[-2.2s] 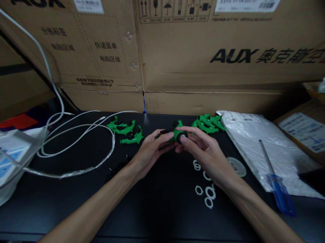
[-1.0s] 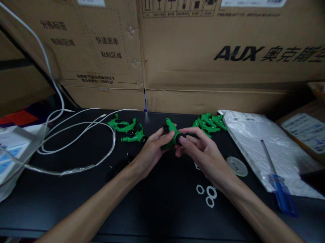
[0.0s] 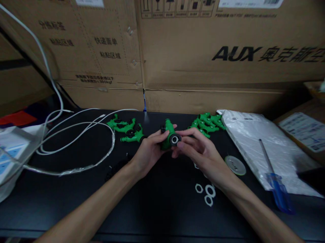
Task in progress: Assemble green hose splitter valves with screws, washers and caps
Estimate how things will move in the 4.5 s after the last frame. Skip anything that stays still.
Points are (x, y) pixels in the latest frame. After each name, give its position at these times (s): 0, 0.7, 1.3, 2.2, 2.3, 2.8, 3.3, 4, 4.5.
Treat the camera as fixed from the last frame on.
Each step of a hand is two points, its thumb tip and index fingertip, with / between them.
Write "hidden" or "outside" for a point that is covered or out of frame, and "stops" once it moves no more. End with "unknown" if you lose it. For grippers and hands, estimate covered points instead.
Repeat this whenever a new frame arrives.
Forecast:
green hose splitter with black cap: (169, 134) (171, 135) (171, 135) (168, 137) (169, 135) (171, 138) (167, 142) (146, 131) (139, 130)
left hand: (170, 131)/(178, 127) (176, 135)/(177, 126) (174, 134)/(177, 127) (174, 134)/(174, 128) (174, 133)/(174, 127) (160, 119)/(165, 124) (177, 141)/(178, 129) (153, 131)/(158, 127) (140, 129)/(136, 120)
right hand: (178, 144)/(178, 138) (177, 144)/(181, 141) (177, 146)/(183, 143) (178, 142)/(177, 143) (180, 141)/(178, 141) (187, 132)/(185, 138) (183, 135)/(179, 143) (184, 137)/(180, 145) (183, 138)/(179, 146)

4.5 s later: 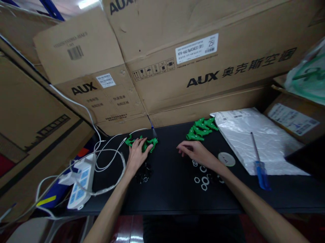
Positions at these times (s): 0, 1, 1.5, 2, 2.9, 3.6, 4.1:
green hose splitter with black cap: (151, 144) (159, 141) (155, 138) (152, 141) stops
green hose splitter body: (193, 136) (193, 136) (193, 136) (193, 136) (198, 145) (186, 146) (169, 181)
left hand: (151, 145)/(148, 138) (161, 144)/(162, 137) (160, 142)/(160, 136) (191, 139)/(191, 133) (192, 142)/(195, 136) (185, 150)/(183, 145) (168, 187)/(167, 177)
right hand: (178, 147)/(178, 152) (163, 186)/(169, 196) unknown

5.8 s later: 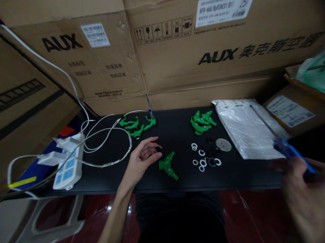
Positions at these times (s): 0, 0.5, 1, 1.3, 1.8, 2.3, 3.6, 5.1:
blue-handled screwdriver: (281, 144) (203, 114) (183, 119) (184, 120) (182, 122) (181, 123) (183, 123) (188, 119)
small black valve knob: (158, 148) (154, 148) (147, 153) (144, 152) (164, 160) (163, 159) (164, 161) (167, 160)
left hand: (160, 153)/(156, 139) (152, 148)/(153, 148) (143, 152)/(148, 150) (144, 149)/(148, 149) (173, 160)/(172, 155) (171, 159)/(169, 157) (172, 161)/(171, 156) (141, 146)/(144, 148)
right hand: (289, 158)/(292, 158) (217, 117)/(216, 122) (193, 114)/(194, 118) (194, 114)/(195, 119) (194, 115)/(195, 121) (193, 116)/(194, 122) (195, 115)/(196, 121) (205, 108)/(200, 117)

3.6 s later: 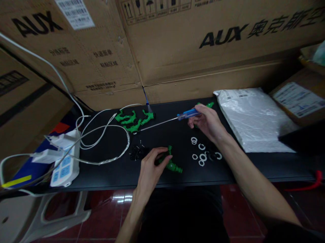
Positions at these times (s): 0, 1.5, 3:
blue-handled screwdriver: (181, 116) (188, 112) (191, 112)
left hand: (170, 157)/(169, 151) (138, 141)/(142, 143) (167, 154)/(171, 153)
right hand: (194, 107)/(195, 113) (205, 99)/(200, 109) (209, 97)/(201, 108)

